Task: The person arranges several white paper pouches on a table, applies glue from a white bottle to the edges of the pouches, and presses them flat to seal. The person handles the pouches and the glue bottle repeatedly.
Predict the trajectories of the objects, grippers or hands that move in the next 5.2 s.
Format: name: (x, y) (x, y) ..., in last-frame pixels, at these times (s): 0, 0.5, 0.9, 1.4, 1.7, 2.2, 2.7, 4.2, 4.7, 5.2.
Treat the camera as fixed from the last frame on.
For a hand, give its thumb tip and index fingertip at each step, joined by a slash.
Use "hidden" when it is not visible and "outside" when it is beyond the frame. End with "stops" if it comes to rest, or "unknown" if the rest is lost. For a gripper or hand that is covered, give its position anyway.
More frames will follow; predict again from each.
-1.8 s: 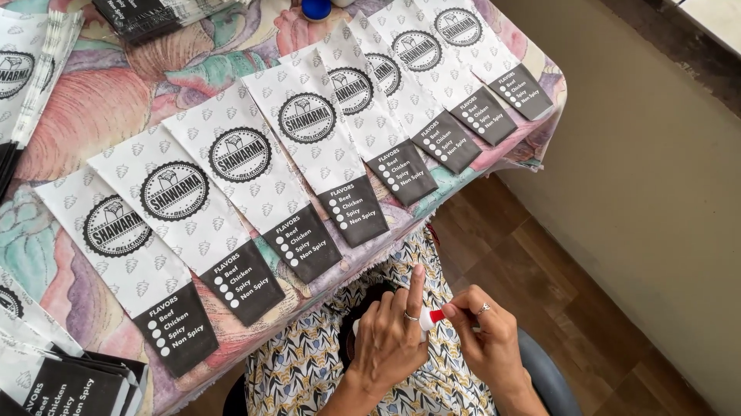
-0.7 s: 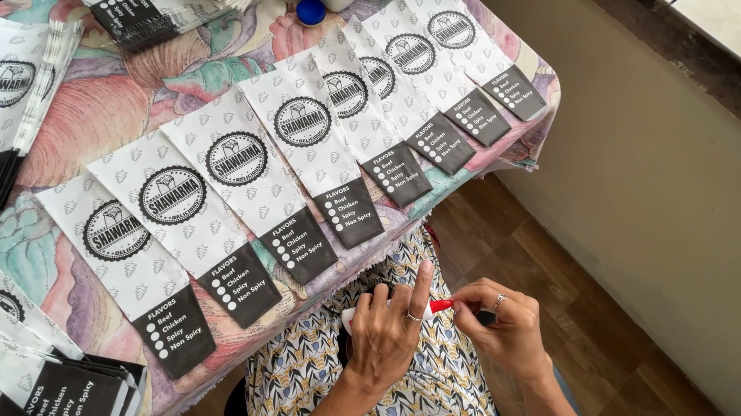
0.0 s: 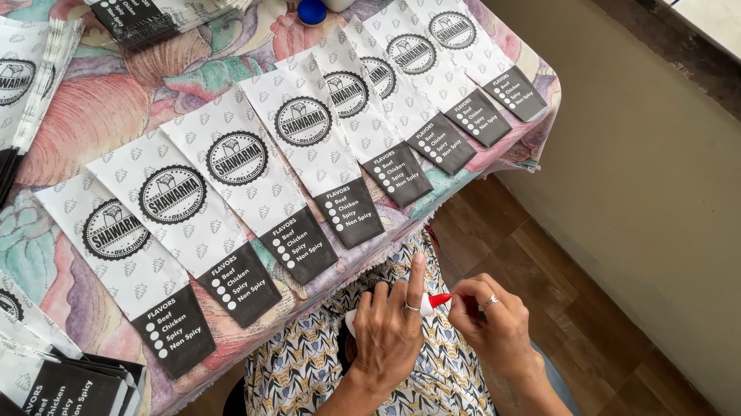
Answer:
white glue bottle with red nozzle: (394, 313) (423, 315) (440, 301) (440, 318) (452, 305) (498, 268) (515, 244) (670, 158) (653, 85) (604, 87)
left hand: (407, 294)/(419, 260) (433, 325)/(414, 251) (444, 305)/(439, 244) (468, 347)/(487, 277) (485, 333)/(495, 254) (554, 287)/(517, 202) (552, 225)/(537, 211) (525, 138)/(519, 117) (519, 142)/(516, 120) (516, 141)/(516, 121)
right hand: (459, 292)/(459, 295) (528, 274)/(538, 239) (467, 287)/(484, 309) (489, 286)/(473, 287) (513, 276)/(499, 232) (493, 273)/(481, 261) (516, 247)/(497, 241) (705, 164)/(719, 160) (630, 93)/(672, 85) (592, 91)/(621, 84)

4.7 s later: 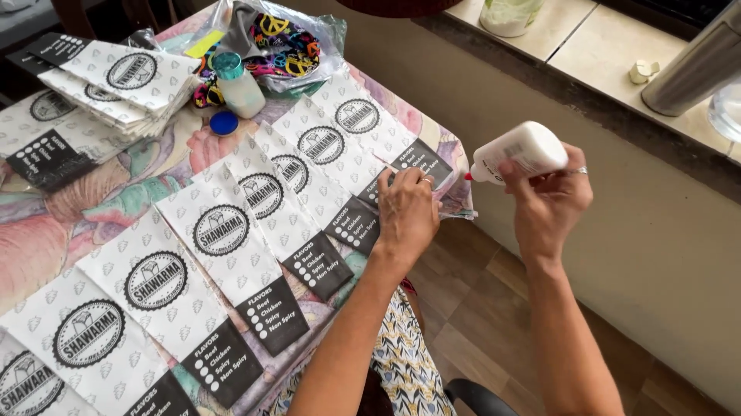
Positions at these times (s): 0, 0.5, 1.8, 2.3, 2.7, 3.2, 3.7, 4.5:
white glue bottle with red nozzle: (519, 154) (485, 156) (518, 146) (486, 155) (485, 156) (504, 166) (456, 189) (479, 176)
left hand: (436, 204)/(429, 186) (433, 204)/(429, 187) (443, 185)/(431, 185) (419, 183)/(424, 180) (413, 183)/(426, 180) (402, 210)/(401, 208) (414, 224)/(403, 212) (409, 212)/(402, 208)
right hand: (501, 163)/(535, 151) (475, 161)/(499, 151) (518, 144)/(536, 145) (478, 157)/(501, 150) (476, 160)/(500, 154) (514, 158)/(518, 163) (446, 195)/(470, 181) (475, 180)/(497, 172)

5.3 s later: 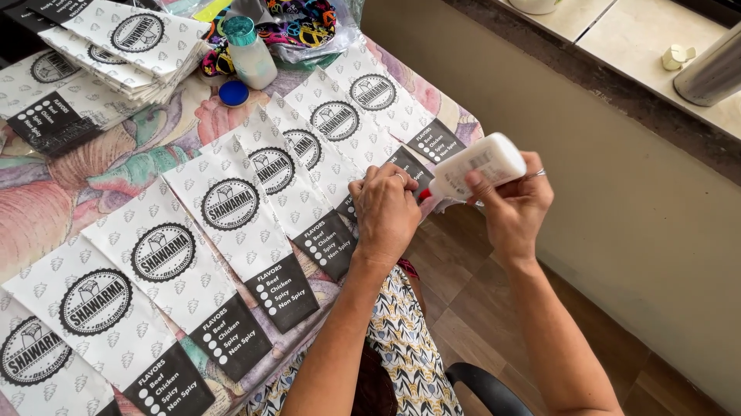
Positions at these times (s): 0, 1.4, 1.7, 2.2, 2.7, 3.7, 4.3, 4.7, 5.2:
white glue bottle with red nozzle: (477, 169) (438, 204) (467, 185) (447, 189) (455, 185) (392, 228) (414, 217) (378, 238) (403, 226)
left hand: (409, 195)/(418, 193) (398, 242)/(387, 218) (395, 225)/(387, 216) (373, 219)/(387, 219) (373, 222)/(386, 221) (349, 286)/(346, 258) (345, 268)/(347, 257) (331, 264)/(347, 259) (292, 288)/(300, 287)
right hand: (468, 171)/(494, 160) (429, 214)/(453, 192) (463, 190)/(488, 172) (434, 196)/(459, 177) (446, 188)/(473, 174) (375, 242)/(399, 213) (409, 227)/(431, 203) (367, 249)/(390, 219) (406, 231)/(426, 212)

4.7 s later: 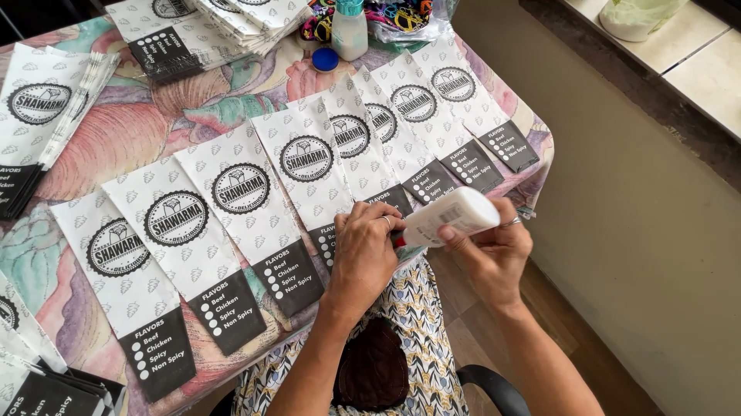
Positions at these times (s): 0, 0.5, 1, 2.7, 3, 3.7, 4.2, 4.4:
white glue bottle with red nozzle: (449, 218) (476, 212) (395, 246) (685, 312) (665, 310) (460, 247) (405, 251) (400, 253)
left hand: (388, 238)/(405, 236) (350, 251)/(357, 252) (350, 294)/(352, 262) (510, 354)/(573, 340) (456, 368)/(524, 331) (372, 276)/(352, 228) (355, 277)/(340, 222) (362, 283)/(333, 226)
right hand: (437, 226)/(464, 203) (480, 217)/(500, 204) (388, 260)/(408, 228) (698, 319)/(678, 300) (680, 321)/(609, 298) (464, 258)/(489, 241) (402, 270)/(424, 242) (396, 273)/(417, 242)

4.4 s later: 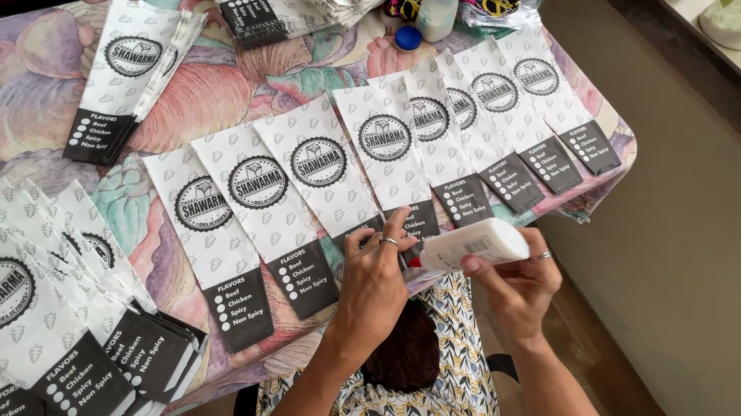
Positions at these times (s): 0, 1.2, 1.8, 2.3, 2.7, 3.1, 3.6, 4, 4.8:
white glue bottle with red nozzle: (472, 246) (450, 252) (468, 248) (424, 261) (443, 257) (479, 249) (386, 272) (351, 280) (396, 270)
left hand: (421, 271)/(404, 211) (384, 291)/(360, 231) (390, 289)/(359, 237) (364, 278)/(354, 236) (363, 275)/(354, 234) (352, 281)/(356, 241) (327, 315)/(301, 259) (322, 322)/(286, 260) (324, 307)/(285, 259)
right hand: (466, 266)/(491, 237) (446, 269)/(476, 242) (467, 263)/(496, 242) (421, 280)/(442, 256) (444, 275)/(465, 255) (480, 262)/(505, 243) (386, 291)/(410, 256) (353, 301)/(371, 276) (395, 290)/(419, 264)

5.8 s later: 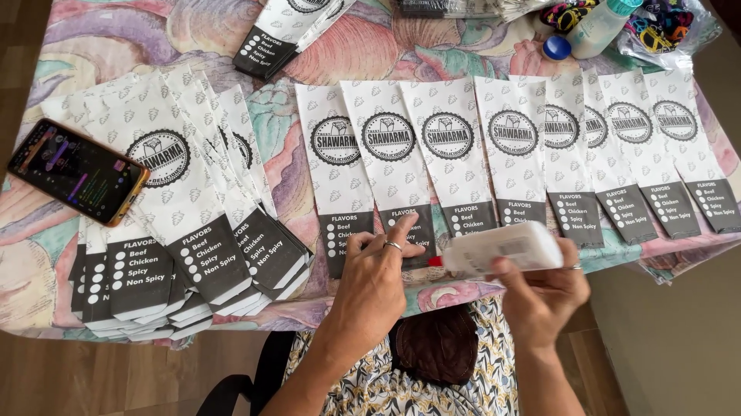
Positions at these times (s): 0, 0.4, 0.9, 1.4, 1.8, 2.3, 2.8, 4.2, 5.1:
white glue bottle with red nozzle: (501, 251) (450, 248) (390, 246) (388, 247) (427, 250) (437, 249) (443, 242) (380, 31) (380, 31)
left hand: (393, 267)/(410, 213) (363, 274)/(355, 210) (359, 286)/(340, 208) (358, 288)/(339, 207) (357, 269)/(336, 204) (337, 274)/(339, 204) (341, 276)/(339, 204) (365, 261)/(337, 276) (345, 287)/(341, 263)
right hand: (502, 267)/(524, 251) (454, 266)/(479, 244) (391, 264)/(418, 237) (391, 266)/(414, 239) (433, 268)/(461, 237) (443, 266)/(464, 243) (442, 253)/(464, 231) (447, 143)/(448, 149) (371, 275)/(359, 260)

